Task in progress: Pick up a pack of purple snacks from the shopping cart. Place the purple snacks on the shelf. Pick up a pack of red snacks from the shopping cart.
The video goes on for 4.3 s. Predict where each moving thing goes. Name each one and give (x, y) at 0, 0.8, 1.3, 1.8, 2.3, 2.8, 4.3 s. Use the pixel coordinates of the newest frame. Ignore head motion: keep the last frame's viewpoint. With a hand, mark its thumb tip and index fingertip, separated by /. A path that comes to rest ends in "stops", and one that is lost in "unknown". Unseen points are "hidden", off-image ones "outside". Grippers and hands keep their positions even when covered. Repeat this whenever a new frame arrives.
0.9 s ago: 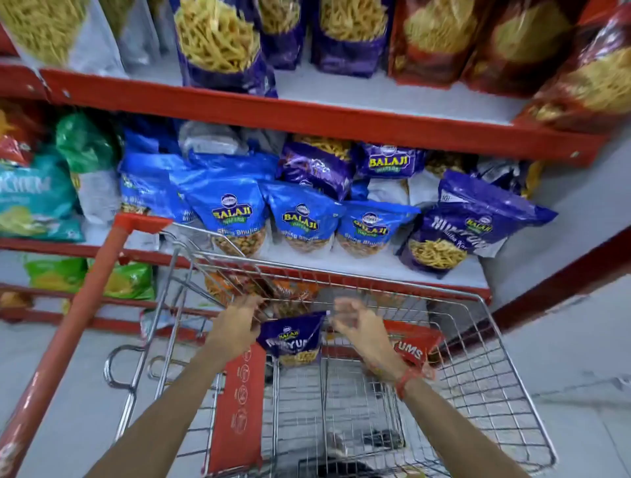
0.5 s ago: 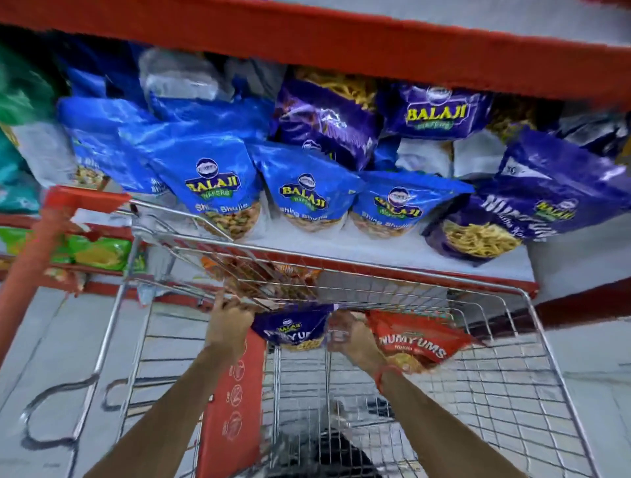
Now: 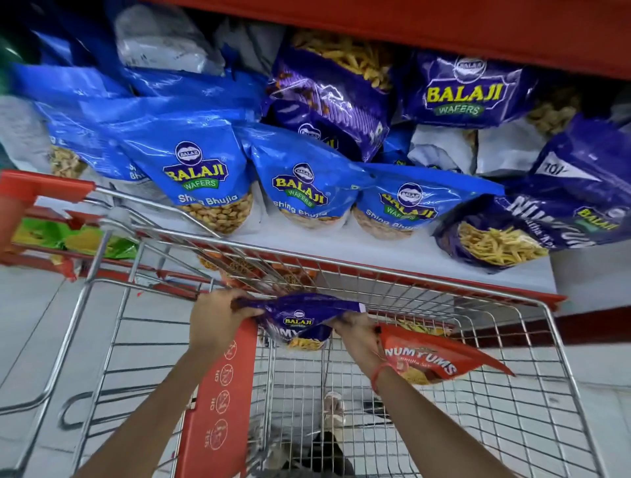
purple Numyums snack pack: (301, 320) (306, 176) hidden outside outside hidden hidden
red Numyums snack pack: (428, 358) (428, 358) hidden hidden hidden hidden (414, 354)
left hand: (262, 306)/(253, 296) (219, 173)/(227, 156) unknown
right hand: (333, 323)/(325, 325) (383, 185)/(372, 189) unknown

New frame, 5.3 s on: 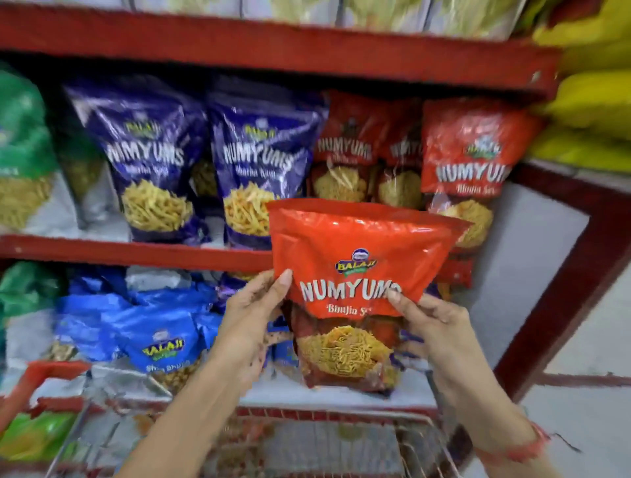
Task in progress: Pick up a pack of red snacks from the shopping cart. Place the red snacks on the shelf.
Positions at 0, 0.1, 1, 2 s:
red Numyums snack pack: (353, 294) (356, 244) (362, 176) (365, 179)
left hand: (290, 277)/(298, 274) (293, 227)/(300, 225) (329, 149)/(329, 153) (310, 186)/(322, 187)
right hand: (388, 299)/(378, 301) (393, 250)/(383, 252) (384, 162)/(380, 169) (410, 193)/(397, 203)

